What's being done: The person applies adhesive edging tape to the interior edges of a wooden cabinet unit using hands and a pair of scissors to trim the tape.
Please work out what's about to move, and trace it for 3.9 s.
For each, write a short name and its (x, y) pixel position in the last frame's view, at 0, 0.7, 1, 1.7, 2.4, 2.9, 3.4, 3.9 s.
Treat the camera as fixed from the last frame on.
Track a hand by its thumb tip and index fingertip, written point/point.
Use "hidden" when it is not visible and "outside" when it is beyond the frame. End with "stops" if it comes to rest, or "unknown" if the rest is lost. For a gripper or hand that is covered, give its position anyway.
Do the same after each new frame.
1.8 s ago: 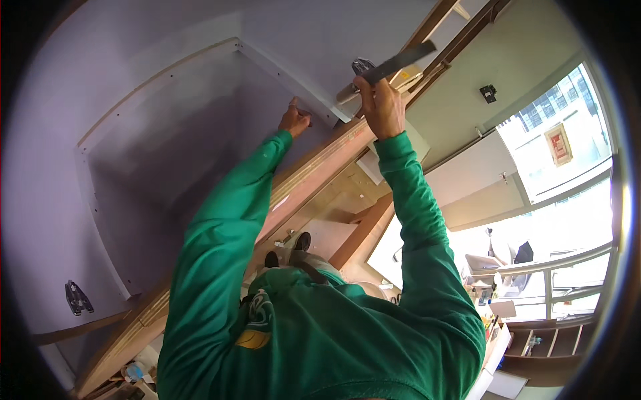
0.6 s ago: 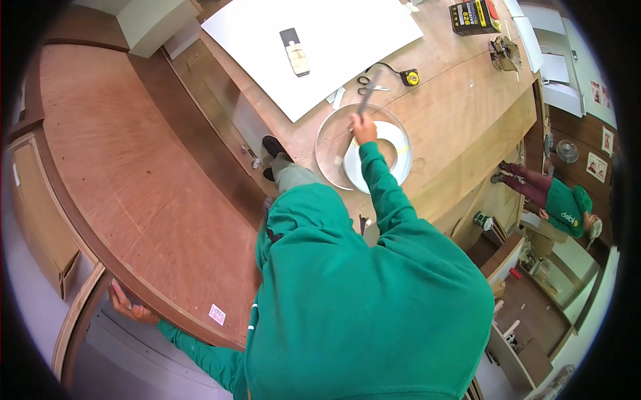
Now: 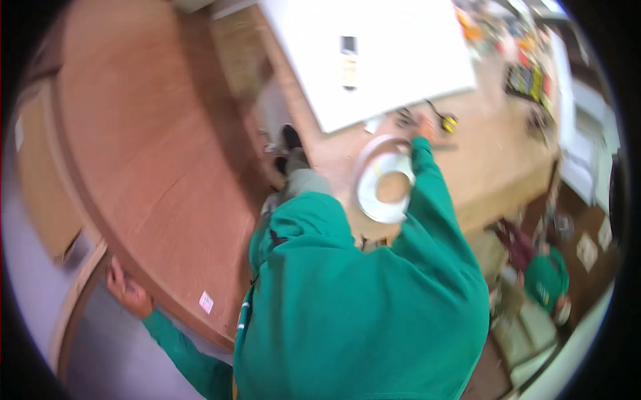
black-handled scissors: (409, 119) (389, 79) (180, 261) (163, 281) (147, 249) (142, 242) (142, 240) (147, 244)
left hand: (123, 271)/(113, 255) (123, 285)/(116, 277) (162, 312)/(154, 303) (163, 304)/(156, 298) (141, 285)/(155, 274) (135, 276)/(150, 266) (139, 277)/(152, 265) (143, 276)/(153, 271)
right hand: (418, 128)/(424, 117) (387, 94)/(390, 86) (181, 252)/(166, 262) (155, 303)/(148, 309) (190, 257)/(178, 256) (191, 262)/(180, 261) (182, 256)/(172, 254) (168, 253)/(159, 254)

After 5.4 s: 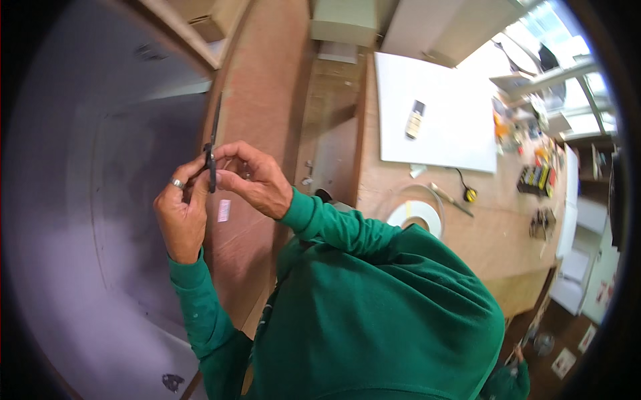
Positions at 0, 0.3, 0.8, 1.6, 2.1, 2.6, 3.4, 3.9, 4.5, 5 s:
black-handled scissors: (211, 147) (280, 142) (184, 121) (201, 102) (205, 92) (205, 89) (213, 87) (188, 134) (309, 56) (269, 78)
left hand: (211, 162)/(210, 146) (270, 155)/(273, 140) (175, 140)/(183, 130) (221, 150)/(226, 129) (220, 152)/(226, 134) (215, 156)/(220, 135) (214, 154)/(221, 139) (191, 126)/(199, 121) (214, 84)/(208, 77) (213, 86)/(210, 78)
right hand: (220, 170)/(217, 152) (279, 150)/(279, 139) (175, 130)/(179, 134) (200, 85)/(211, 99) (201, 79)/(212, 94) (201, 82)/(204, 100) (203, 83)/(211, 96) (176, 123)/(199, 141) (312, 59)/(304, 75) (270, 91)/(275, 88)

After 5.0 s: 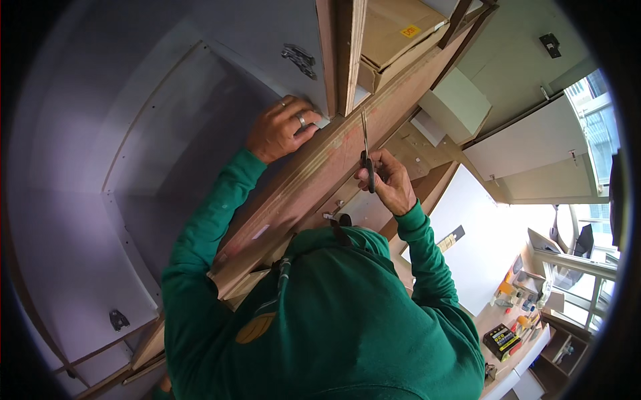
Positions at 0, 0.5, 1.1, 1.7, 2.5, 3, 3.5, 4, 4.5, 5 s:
black-handled scissors: (367, 157) (345, 178) (350, 217) (317, 168) (298, 150) (269, 136) (254, 129) (247, 128) (248, 128) (255, 131)
strip of white edging tape: (288, 99) (299, 100) (302, 94) (292, 88) (283, 93) (277, 88) (274, 89) stops
left hand: (313, 124)/(316, 117) (312, 131)/(312, 123) (327, 114)/(324, 112) (306, 108)/(302, 107) (269, 91)/(268, 94) (252, 88)/(254, 91) (248, 90)/(253, 94) (249, 91)/(255, 96) (250, 92)/(255, 100) (251, 94)/(272, 93)
right hand: (361, 173)/(365, 167) (341, 192)/(338, 191) (354, 216)/(360, 213) (333, 176)/(302, 189) (304, 153)/(288, 170) (272, 129)/(267, 153) (266, 114)/(263, 141) (265, 113)/(265, 138) (262, 121)/(265, 141) (268, 127)/(262, 141)

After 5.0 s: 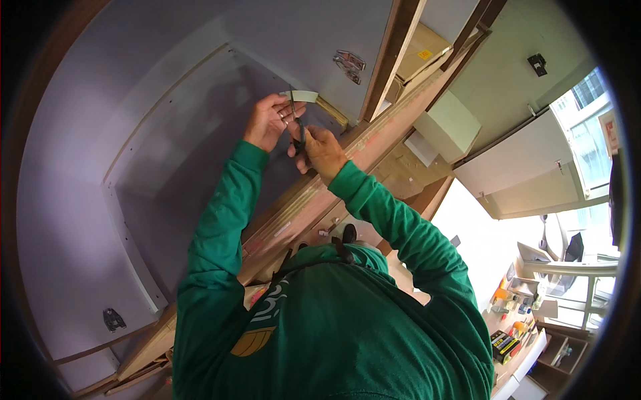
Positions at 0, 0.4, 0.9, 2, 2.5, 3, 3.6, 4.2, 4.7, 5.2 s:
black-handled scissors: (296, 123) (344, 153) (427, 236) hidden (383, 286) stops
strip of white edging tape: (303, 96) (321, 103) (321, 103) (321, 103) (321, 103) (321, 103) (314, 97) (308, 91) (322, 96) (322, 96)
small offcut of white edging tape: hidden (290, 97) hidden hidden hidden hidden hidden hidden (357, 208) (372, 212)
left hand: (283, 95)/(298, 98) (291, 98)/(297, 94) (429, 240)/(436, 234) (431, 266)/(447, 266) (367, 219)/(405, 203) (351, 212)/(377, 187) (329, 219)/(353, 219) (329, 226)/(355, 221) (352, 193)/(368, 180) (338, 205)/(355, 191)
right hand: (300, 124)/(290, 140) (339, 158)/(334, 162) (421, 240)/(419, 241) (381, 297)/(387, 303) (382, 283)/(388, 287) (399, 190)/(401, 186) (373, 135)/(350, 116) (340, 122)/(339, 114) (358, 225)/(368, 201) (374, 216)/(372, 210)

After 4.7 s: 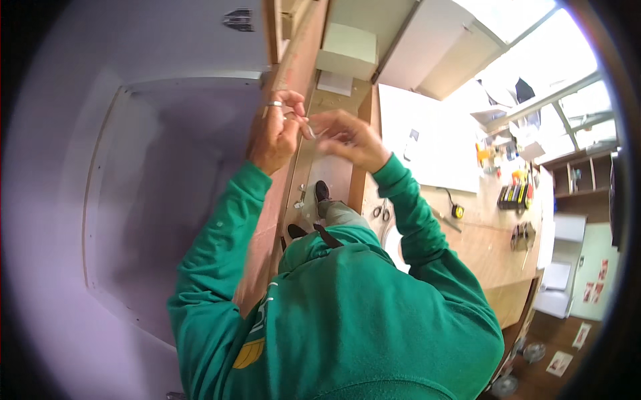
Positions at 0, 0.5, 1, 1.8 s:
strip of white edging tape: (225, 74) (225, 74) (225, 74) (208, 80)
small offcut of white edging tape: (309, 130) (326, 141) hidden hidden
left hand: (297, 121)/(304, 102) (293, 145)/(299, 124) (258, 101)/(261, 89) (214, 112)/(232, 81)
right hand: (320, 142)/(315, 119) (330, 143)/(324, 140) (419, 215)/(416, 214) (457, 216)/(453, 217)

